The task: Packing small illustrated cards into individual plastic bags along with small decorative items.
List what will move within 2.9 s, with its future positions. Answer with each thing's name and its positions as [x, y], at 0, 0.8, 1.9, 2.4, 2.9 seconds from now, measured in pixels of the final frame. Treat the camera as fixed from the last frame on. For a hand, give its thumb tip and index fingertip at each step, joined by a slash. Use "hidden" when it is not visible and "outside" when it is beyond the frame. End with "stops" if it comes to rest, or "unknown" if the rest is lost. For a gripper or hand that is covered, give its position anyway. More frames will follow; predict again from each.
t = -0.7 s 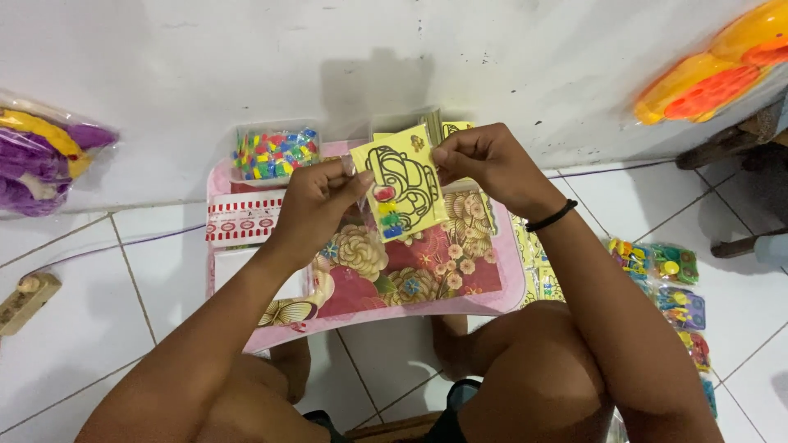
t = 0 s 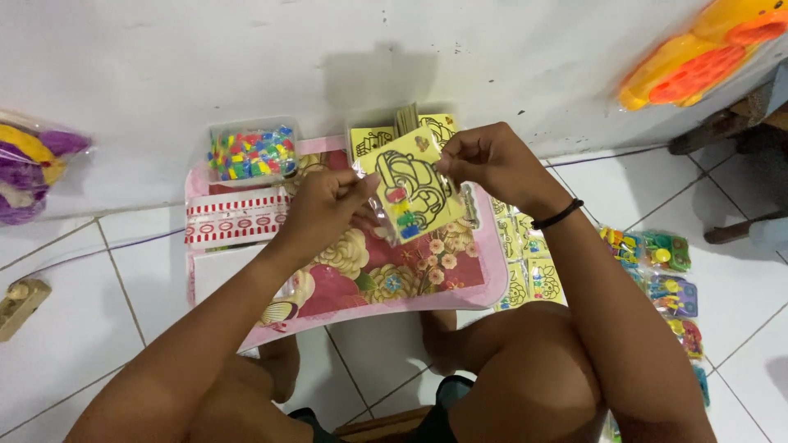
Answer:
bagged yellow car card with beads: [411, 186] [552, 212] [507, 280] hidden hidden
left hand: [375, 181]/[377, 200] [523, 227]/[521, 232] [492, 214]/[491, 219] [390, 205]/[396, 204] [293, 235]/[301, 229]
right hand: [441, 167]/[438, 172] [580, 206]/[578, 213] [522, 258]/[523, 257] [483, 173]/[490, 174] [345, 216]/[350, 208]

